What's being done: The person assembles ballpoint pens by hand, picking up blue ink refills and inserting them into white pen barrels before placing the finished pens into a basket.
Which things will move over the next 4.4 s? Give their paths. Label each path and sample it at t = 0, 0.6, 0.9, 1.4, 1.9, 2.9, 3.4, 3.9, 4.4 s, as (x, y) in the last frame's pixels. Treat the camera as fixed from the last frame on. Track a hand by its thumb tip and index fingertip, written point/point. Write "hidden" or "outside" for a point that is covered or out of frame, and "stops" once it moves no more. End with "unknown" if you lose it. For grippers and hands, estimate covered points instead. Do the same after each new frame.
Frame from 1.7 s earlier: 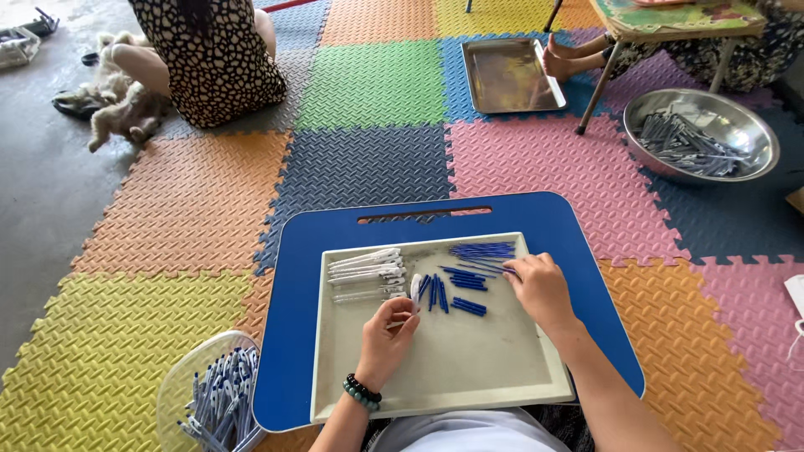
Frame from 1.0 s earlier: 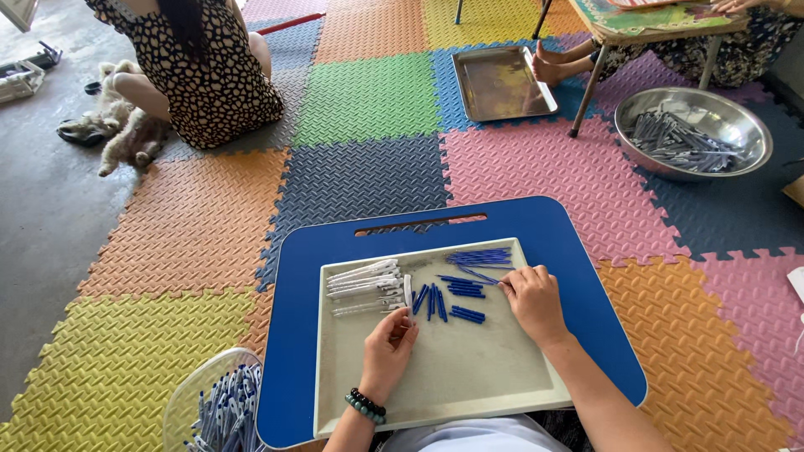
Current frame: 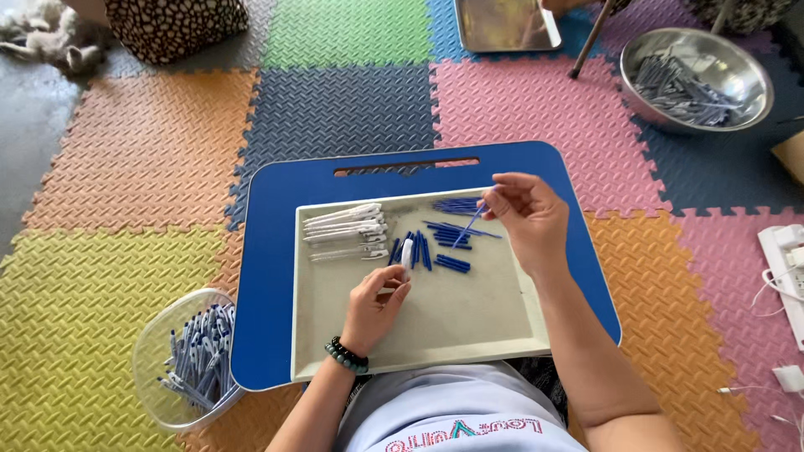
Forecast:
white pen barrel: (406, 260) (410, 270) (411, 266) (402, 265) (401, 264) (413, 268) (416, 265) (420, 273) (414, 265)
thin blue ink refill: (471, 223) (426, 226) (427, 226) hidden hidden hidden hidden hidden hidden
short blue pen plunger: hidden hidden hidden hidden (451, 263) (449, 237) (449, 242) (444, 247) (433, 217)
right hand: (485, 196)/(494, 186) (443, 197)/(449, 190) (437, 198)/(444, 190) (413, 242)/(407, 235) (448, 270)/(447, 259) (436, 248)/(432, 240) (434, 250)/(430, 241) (442, 255)/(435, 248) (432, 221)/(421, 198)

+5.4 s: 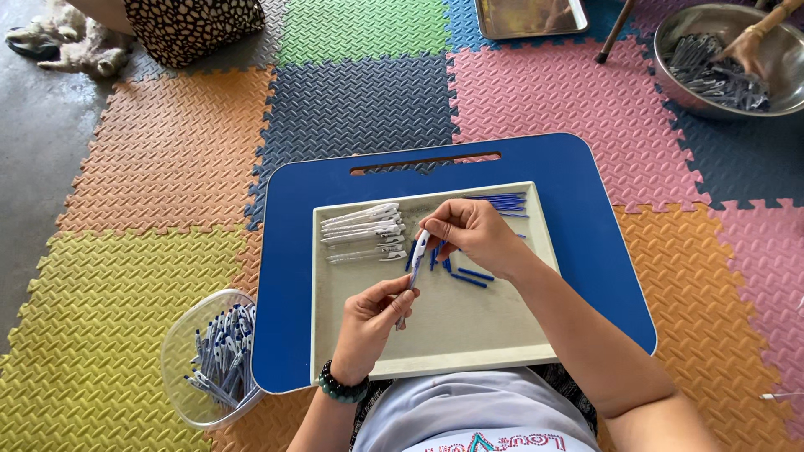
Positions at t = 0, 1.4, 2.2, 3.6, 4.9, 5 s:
white pen barrel: (367, 257) (367, 257) (374, 259) (430, 274) stops
left hand: (410, 297)/(414, 281) (248, 300)/(240, 288) (379, 251)/(382, 244) (425, 275)/(435, 264) stops
right hand: (427, 224)/(422, 230) (411, 225)/(415, 227) (457, 234)/(459, 221) (454, 255)/(451, 249) (504, 224)/(506, 218) (496, 213)/(505, 199)

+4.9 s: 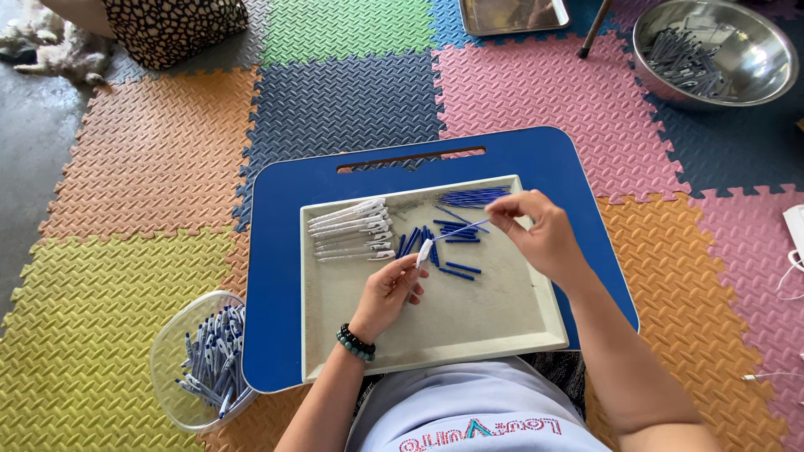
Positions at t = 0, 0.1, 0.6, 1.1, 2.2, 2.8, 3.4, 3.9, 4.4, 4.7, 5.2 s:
white pen barrel: (420, 261) (423, 266) (380, 249) (372, 246) (388, 257) (401, 261) (406, 261) (409, 257) (408, 259) (372, 250) hidden
bunch of short blue pen plungers: (418, 242) (418, 242) (418, 242) (418, 242) (440, 269) (446, 266) stops
left hand: (414, 273)/(422, 257) (417, 276)/(426, 260) (377, 254)/(382, 235) (365, 247)/(371, 231) (385, 253)/(388, 242) (399, 263)/(403, 249) (404, 266)/(409, 252) (404, 266)/(410, 252) (405, 267)/(410, 255) (362, 262)/(368, 250) (237, 300)/(230, 288)
right hand: (489, 217)/(491, 211) (481, 206)/(489, 192) (415, 216)/(419, 214) (426, 224)/(431, 223) (430, 257)/(440, 253) (422, 218)/(425, 221) (422, 215)/(420, 204) (423, 220)/(420, 223) (421, 229)/(418, 236) (439, 208)/(434, 208) (398, 233)/(403, 231)

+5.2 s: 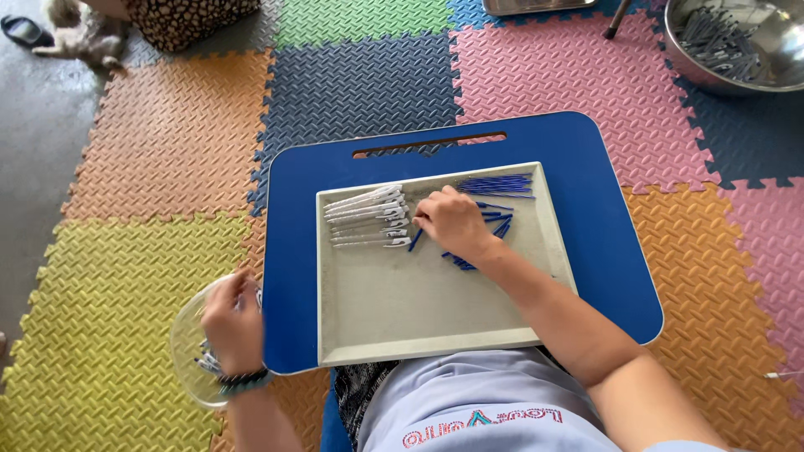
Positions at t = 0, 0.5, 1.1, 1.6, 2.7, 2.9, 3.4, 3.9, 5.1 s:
white pen barrel: (372, 244) (378, 244) (405, 232) (421, 242) (421, 247) (419, 247) (424, 252) (435, 275) (402, 247)
thin blue ink refill: hidden hidden hidden hidden (482, 192) (456, 199) (455, 214) (458, 223) hidden
left hand: (257, 283)/(250, 271) (377, 251)/(379, 244) (405, 241)/(403, 224) (419, 252)/(418, 234) (420, 252)/(420, 234) (419, 251)/(418, 234) (425, 260)/(427, 242) (435, 278)/(440, 252) (402, 247)/(382, 212)
right hand: (417, 219)/(422, 217) (424, 223)/(430, 223) (427, 216)/(431, 217) (426, 205)/(427, 198) (485, 194)/(491, 196) (472, 195)/(472, 198) (470, 203)/(466, 200) (473, 200)/(469, 191) (427, 242)/(429, 235)

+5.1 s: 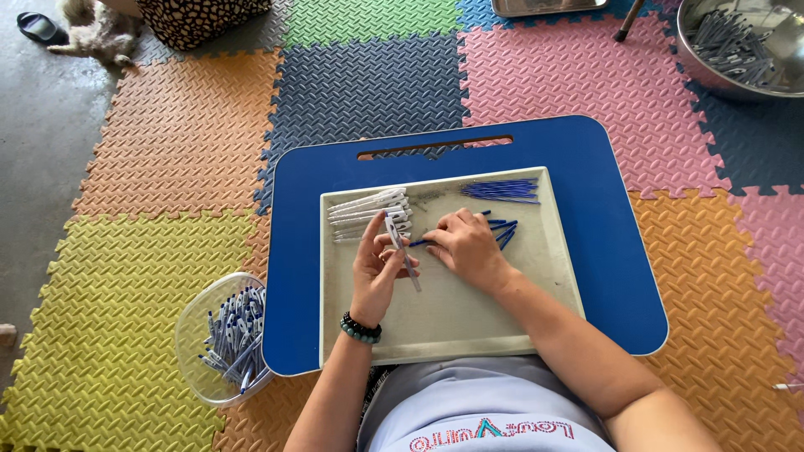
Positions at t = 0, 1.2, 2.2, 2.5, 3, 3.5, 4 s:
white pen barrel: (402, 251) (431, 273) (433, 272) (431, 272) (426, 270) (402, 267) hidden
short blue pen plunger: (422, 242) (453, 224) (450, 234) (447, 234) hidden hidden hidden
left hand: (402, 251)/(383, 215) (429, 276)/(426, 239) (434, 277)/(438, 250) (431, 273)/(434, 250) (429, 270)/(433, 251) (398, 269)/(401, 246) (251, 280)/(246, 263)
right hand: (427, 246)/(430, 239) (454, 215)/(463, 205) (451, 219)/(453, 216) (449, 223)/(449, 225) (444, 230)/(450, 238) (440, 228)/(439, 232) (423, 234)/(433, 234)

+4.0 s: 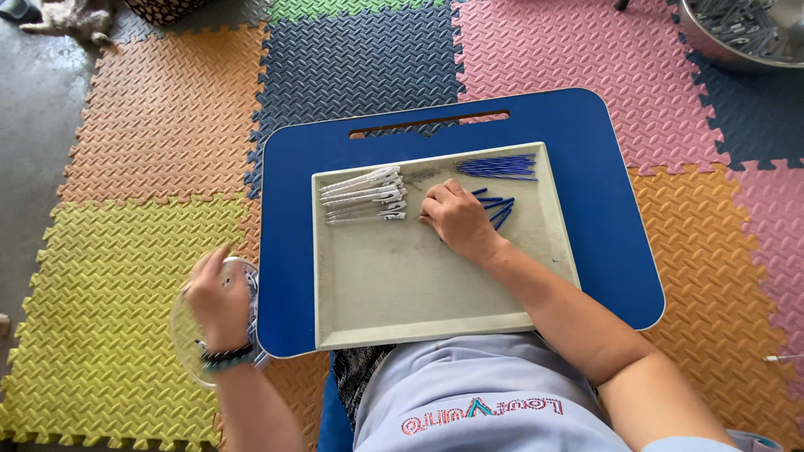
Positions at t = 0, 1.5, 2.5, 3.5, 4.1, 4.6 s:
white pen barrel: (367, 218) (415, 229) (414, 235) (410, 238) (420, 240) (431, 243)
short blue pen plunger: hidden (465, 197) hidden (462, 199) (444, 206) (454, 199)
left hand: (243, 262)/(237, 246) (410, 233)/(413, 222) (418, 241)/(416, 222) (411, 241)/(410, 217) (423, 247)/(423, 224) (429, 255)/(432, 232)
right hand: (419, 213)/(429, 213) (461, 182)/(461, 180) (461, 194)/(454, 192) (457, 201)/(459, 194) (438, 208)/(436, 207) (446, 205)/(452, 187)

